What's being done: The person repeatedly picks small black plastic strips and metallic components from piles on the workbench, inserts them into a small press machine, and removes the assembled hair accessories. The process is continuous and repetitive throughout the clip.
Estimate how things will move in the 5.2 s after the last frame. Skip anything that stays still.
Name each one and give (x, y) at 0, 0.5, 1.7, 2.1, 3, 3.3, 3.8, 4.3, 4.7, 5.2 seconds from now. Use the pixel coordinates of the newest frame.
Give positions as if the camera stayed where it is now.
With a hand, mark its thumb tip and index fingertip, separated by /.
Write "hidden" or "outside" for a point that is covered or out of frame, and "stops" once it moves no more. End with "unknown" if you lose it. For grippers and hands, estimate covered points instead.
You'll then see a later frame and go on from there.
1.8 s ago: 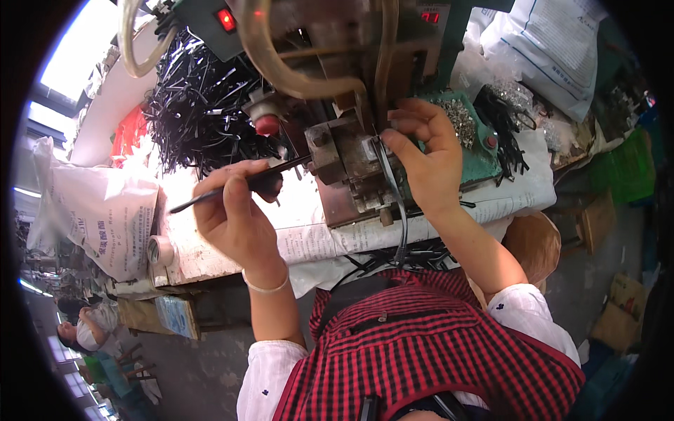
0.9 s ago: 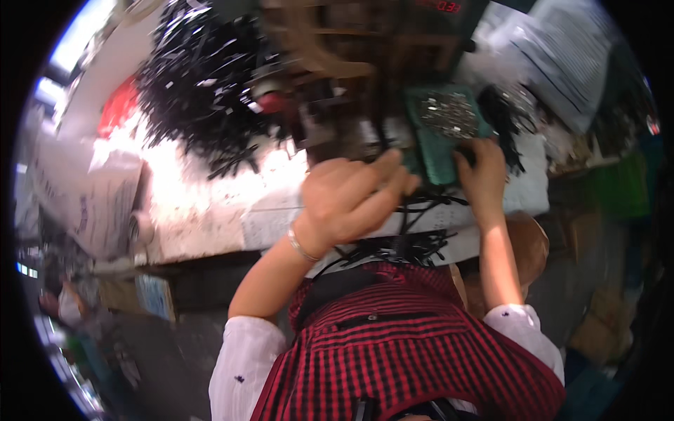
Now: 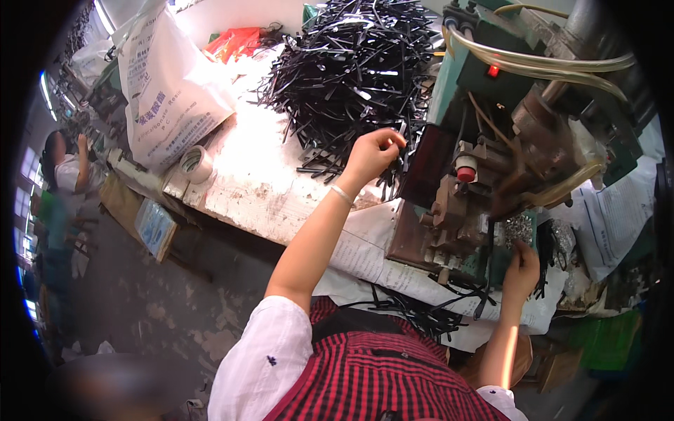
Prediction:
black plastic strip: hidden hidden (466, 210) (453, 169) (472, 168) (470, 166) (462, 262) (447, 211) (448, 162) (453, 218)
left hand: (396, 150)/(401, 146) (369, 149)/(371, 147) (459, 208)/(440, 189) (460, 152)/(457, 151) (471, 161)/(469, 155) (473, 160)/(471, 151) (464, 251)/(468, 242) (460, 191)/(453, 182) (453, 163)/(451, 156) (460, 198)/(456, 188)
right hand: (517, 253)/(517, 246) (510, 249)/(513, 243) (507, 221)/(507, 215) (486, 215)/(511, 205) (480, 217)/(507, 194) (481, 217)/(503, 191) (489, 228)/(512, 191) (480, 219)/(496, 194) (487, 228)/(506, 192) (484, 218)/(504, 193)

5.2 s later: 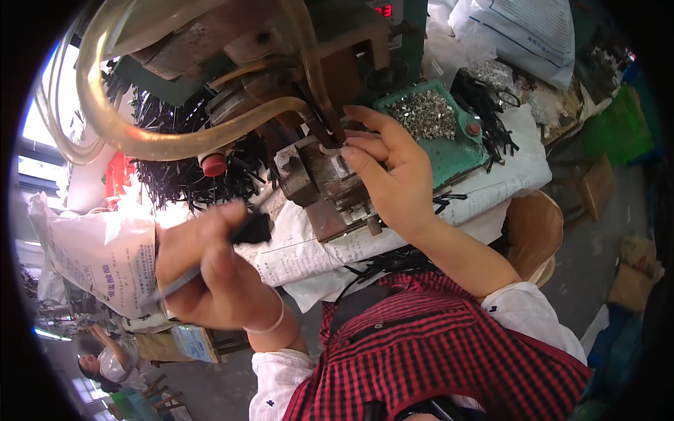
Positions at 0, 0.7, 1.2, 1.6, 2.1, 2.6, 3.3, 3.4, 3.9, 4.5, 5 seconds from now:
black plastic strip: (198, 269) (346, 197) (382, 219) (378, 211) (378, 211) (378, 211) (378, 211) hidden hidden hidden hidden
black plastic strip: hidden hidden hidden hidden hidden (228, 208) (209, 234) (245, 258) (379, 218) (372, 209) (372, 209)
left hand: (206, 234)/(213, 216) (354, 210)/(346, 208) (385, 198)/(379, 199) (288, 206)/(281, 199) (250, 168)/(254, 152) (229, 212)/(219, 199) (222, 216)/(217, 214) (274, 221)/(254, 227) (373, 189)/(373, 192) (203, 251)/(199, 246) (191, 256)/(190, 258)
right hand: (344, 156)/(347, 110) (397, 143)/(373, 111) (451, 148)/(448, 141) (461, 143)/(461, 138) (452, 138)/(447, 130) (478, 158)/(473, 148) (350, 149)/(362, 107) (346, 160)/(355, 111) (446, 137)/(448, 122) (459, 135)/(456, 125) (473, 145)/(468, 135)

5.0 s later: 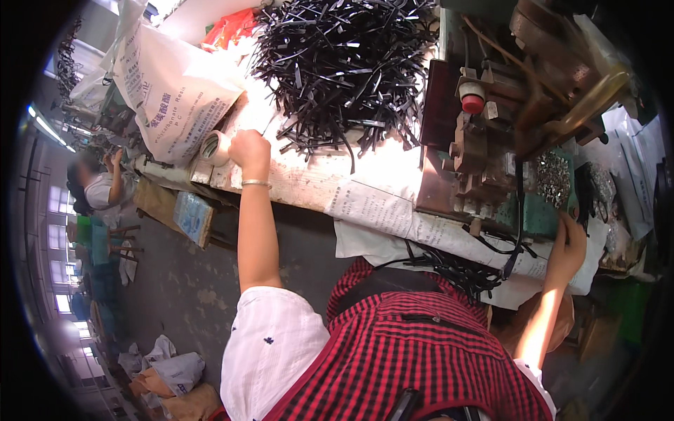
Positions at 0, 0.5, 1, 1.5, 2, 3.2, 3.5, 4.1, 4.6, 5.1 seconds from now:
black plastic strip: (263, 131) (347, 111) (461, 97) (525, 225) (526, 217) (526, 217) (526, 217) hidden hidden hidden
black plastic strip: hidden hidden hidden hidden hidden (307, 123) (361, 139) (450, 121) (519, 228) (521, 225)
left hand: (262, 137)/(258, 138) (360, 120)/(360, 115) (449, 99)/(449, 87) (513, 215)/(515, 212) (437, 204)/(448, 198) (330, 119)/(331, 121) (379, 131)/(381, 132) (478, 115)/(477, 98) (513, 210)/(517, 210) (441, 212)/(449, 203)
right hand: (565, 224)/(567, 214) (542, 181)/(548, 171) (518, 160)/(540, 132) (575, 195)/(589, 178) (556, 212)/(558, 210) (564, 223)/(566, 214) (524, 159)/(540, 146) (523, 175)/(546, 138) (568, 203)/(570, 191) (558, 213)/(561, 210)

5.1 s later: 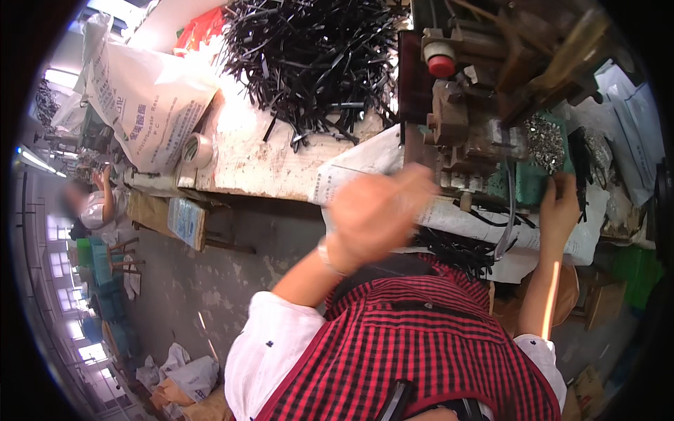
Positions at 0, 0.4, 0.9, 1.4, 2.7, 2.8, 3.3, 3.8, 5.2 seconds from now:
black plastic strip: hidden (313, 135) (246, 135) (337, 116) hidden hidden hidden (484, 201) hidden
black plastic strip: hidden hidden hidden hidden hidden hidden hidden (346, 169) (504, 198)
left hand: (419, 192)/(425, 181) (292, 140)/(297, 137) (264, 129)/(262, 123) (358, 106)/(358, 102) (444, 179)/(459, 179) (437, 180)/(442, 175) (283, 99)/(280, 103) (343, 170)/(340, 176) (500, 186)/(504, 184)
right hand: (553, 180)/(556, 175) (542, 165)/(542, 155) (558, 185)/(559, 177) (514, 115)/(530, 97) (507, 162)/(507, 157) (509, 162)/(513, 153) (514, 154)/(515, 149) (553, 191)/(555, 184) (565, 150)/(572, 138)

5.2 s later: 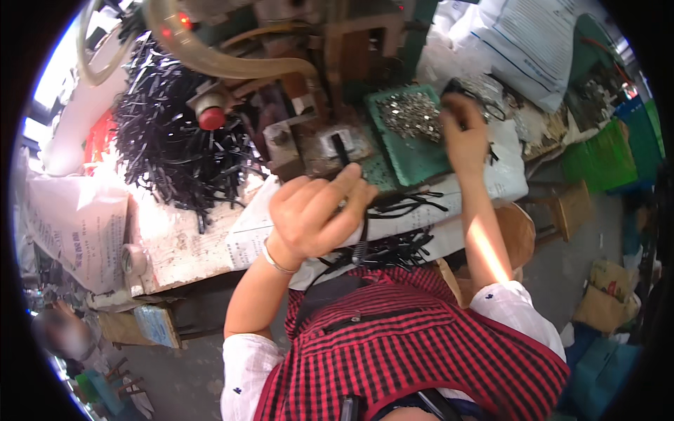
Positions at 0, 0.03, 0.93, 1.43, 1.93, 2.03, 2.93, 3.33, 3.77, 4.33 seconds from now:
black plastic strip: hidden hidden hidden hidden (245, 201) (241, 197) (363, 199) (390, 187) stops
left hand: (364, 188)/(360, 187) (363, 188)/(359, 187) (194, 141)/(166, 138) (217, 173)/(214, 164) (239, 180)/(241, 177) (231, 191)/(241, 190) (360, 183)/(362, 176) (290, 237)/(288, 230) (210, 195)/(210, 190) (231, 183)/(230, 176)
right hand: (437, 114)/(440, 99) (442, 120)/(445, 107) (429, 140)/(428, 133) (444, 151)/(443, 142) (359, 119)/(363, 109) (352, 135)/(358, 118) (418, 147)/(420, 136) (425, 141)/(426, 138) (414, 136)/(412, 127) (455, 147)/(455, 137)

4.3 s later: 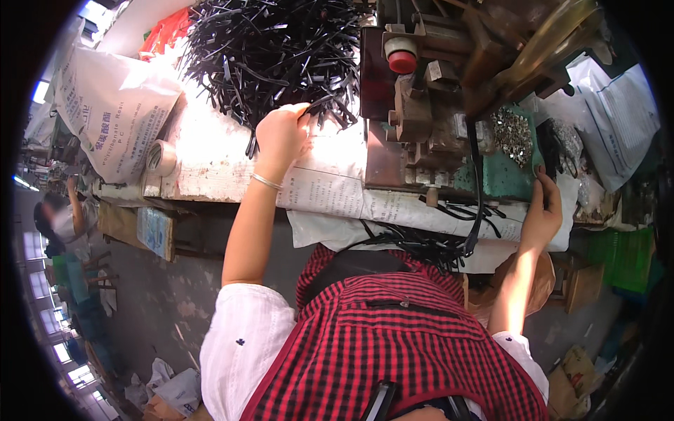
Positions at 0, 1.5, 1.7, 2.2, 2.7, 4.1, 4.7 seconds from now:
black plastic strip: (311, 107) (470, 194) (474, 182) (469, 189) (469, 189) hidden hidden
left hand: (307, 114)/(308, 106) (472, 180)/(481, 178) (458, 189)/(468, 181) (327, 61)/(298, 41) (283, 67)/(277, 66) (472, 152)/(477, 184) (446, 183)/(450, 193)
right hand: (536, 180)/(539, 171) (505, 170)/(509, 164) (505, 167)/(510, 166) (510, 174)/(513, 167) (521, 152)/(522, 143) (514, 166)/(512, 150) (510, 164)/(512, 162)

